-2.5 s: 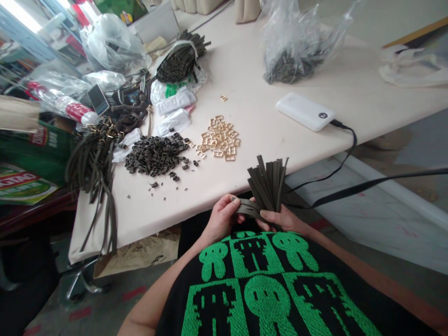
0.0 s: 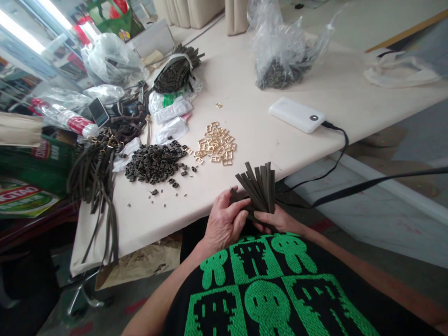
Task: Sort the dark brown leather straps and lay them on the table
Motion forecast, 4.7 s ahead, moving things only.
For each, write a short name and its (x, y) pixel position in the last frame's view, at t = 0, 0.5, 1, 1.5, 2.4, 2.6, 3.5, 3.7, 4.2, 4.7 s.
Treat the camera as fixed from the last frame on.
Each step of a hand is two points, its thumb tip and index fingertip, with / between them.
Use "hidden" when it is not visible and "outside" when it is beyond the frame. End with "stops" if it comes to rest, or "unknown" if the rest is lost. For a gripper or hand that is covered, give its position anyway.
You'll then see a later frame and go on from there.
large bundle of dark brown leather straps: (260, 191) (259, 190) (298, 174) (297, 155) (294, 112) (269, 117) (253, 114) stops
small bunch of dark brown leather straps: (246, 213) (249, 219) (227, 179) (260, 180) (228, 175) (217, 182) (223, 165) (227, 164) (252, 187) (251, 187)
left hand: (245, 212)/(250, 202) (239, 211)/(240, 216) (229, 193)/(227, 211) (273, 194)/(264, 211) (244, 183)/(246, 199) (229, 185)/(233, 201) (255, 191)/(261, 208) (262, 204)/(258, 195) (209, 191)/(222, 192) (221, 193)/(226, 190)
right hand: (252, 214)/(248, 217) (252, 216)/(252, 227) (279, 183)/(272, 183) (281, 175)/(262, 162) (271, 121)/(267, 121) (246, 103)/(250, 102) (203, 177)/(201, 171) (213, 179)/(214, 182) (243, 206)/(240, 209) (242, 206)/(236, 206)

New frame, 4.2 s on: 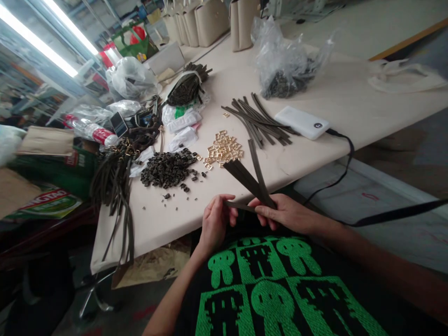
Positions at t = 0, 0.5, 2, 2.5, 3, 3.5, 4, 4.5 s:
small bunch of dark brown leather straps: (259, 190) (259, 190) (253, 203) (231, 215) (243, 209) (240, 209) (252, 198) (248, 198)
left hand: (219, 194)/(231, 196) (230, 197)/(234, 194) (236, 216)/(243, 215) (224, 215)/(225, 212) (220, 206)/(224, 214) (219, 203)/(227, 214) (219, 205)/(229, 211) (226, 208)/(224, 210)
right hand: (251, 208)/(249, 212) (250, 208)/(244, 209) (245, 218)/(242, 219) (234, 232)/(242, 239) (238, 225)/(235, 230) (236, 223)/(242, 233) (241, 213)/(236, 212) (242, 215)/(241, 220)

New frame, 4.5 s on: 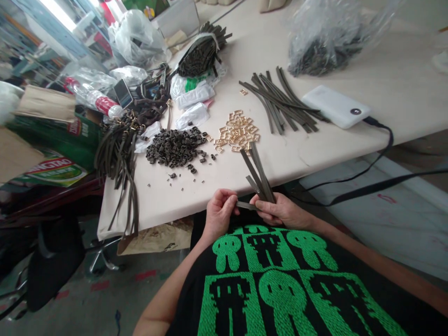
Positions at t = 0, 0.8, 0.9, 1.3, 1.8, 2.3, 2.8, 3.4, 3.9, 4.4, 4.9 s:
small bunch of dark brown leather straps: (262, 187) (268, 183) (268, 183) (267, 184) (264, 186) (249, 194) (256, 190) (252, 205) (263, 188) (269, 186) (270, 186)
left hand: (238, 195)/(233, 196) (238, 201)/(239, 201) (239, 203)/(241, 202) (249, 206)/(247, 206) (241, 205)/(246, 206) (240, 199)/(237, 194) (242, 209)/(239, 214) (231, 187)/(229, 194) (240, 191)/(241, 199) (248, 197)/(242, 199) (241, 193)/(241, 194)
right hand: (255, 203)/(251, 208) (258, 202)/(252, 203) (257, 204)/(250, 204) (255, 204)/(249, 209) (252, 207)/(249, 209) (248, 216)/(252, 222) (251, 204)/(253, 214) (252, 233)/(247, 223) (252, 201)/(250, 210) (258, 202)/(249, 203) (258, 205)/(249, 205)

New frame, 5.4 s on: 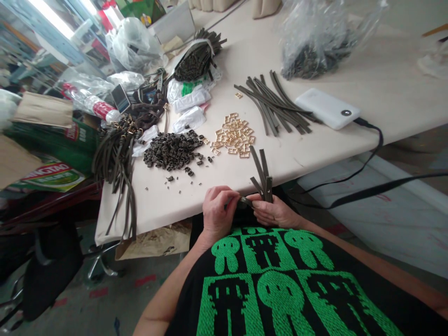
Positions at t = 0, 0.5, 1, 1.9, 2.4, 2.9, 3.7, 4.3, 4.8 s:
small bunch of dark brown leather straps: (265, 187) (266, 187) (265, 189) (247, 192) (248, 197) (255, 193) (249, 194) (249, 203) (251, 205)
left hand: (238, 197)/(239, 197) (244, 201)/(246, 201) (240, 206)/(245, 205) (252, 200)/(242, 198) (245, 197)/(238, 201) (242, 210)/(247, 206) (241, 195)/(237, 187) (236, 195)/(238, 205) (231, 202)/(224, 201)
right hand: (253, 204)/(242, 203) (252, 204)/(243, 205) (250, 206)/(243, 210) (241, 212)/(240, 218) (240, 217)/(237, 216) (247, 202)/(247, 212) (245, 209)/(247, 213) (250, 211)/(243, 213) (247, 217)/(233, 207)

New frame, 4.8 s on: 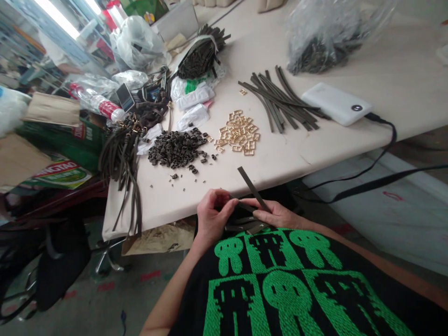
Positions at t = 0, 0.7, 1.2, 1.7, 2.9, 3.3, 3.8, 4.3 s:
small bunch of dark brown leather straps: (255, 203) (265, 203) (268, 202) (266, 209) (257, 207) (247, 212) (259, 204) (251, 206)
left hand: (235, 200)/(229, 199) (248, 206)/(241, 200) (242, 203)/(244, 203) (248, 212)/(248, 217) (246, 207)/(244, 206) (243, 210)/(247, 211) (224, 202)/(225, 208) (247, 191)/(249, 192)
right hand: (251, 215)/(237, 205) (262, 213)/(241, 209) (262, 213)/(245, 209) (262, 214)/(245, 213) (251, 212)/(248, 215) (253, 215)/(251, 220) (253, 213)/(251, 221) (248, 219)/(250, 228)

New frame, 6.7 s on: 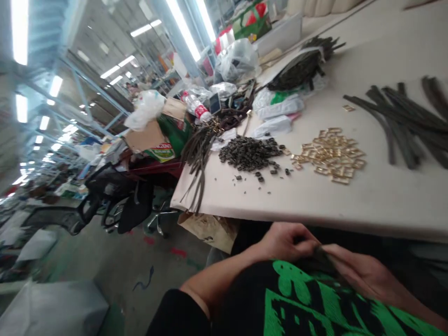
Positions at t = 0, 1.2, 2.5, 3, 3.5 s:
large bundle of dark brown leather straps: (406, 121) (406, 121) (412, 119) (428, 119) outside
small bunch of dark brown leather straps: (326, 259) (332, 181) (359, 141) stops

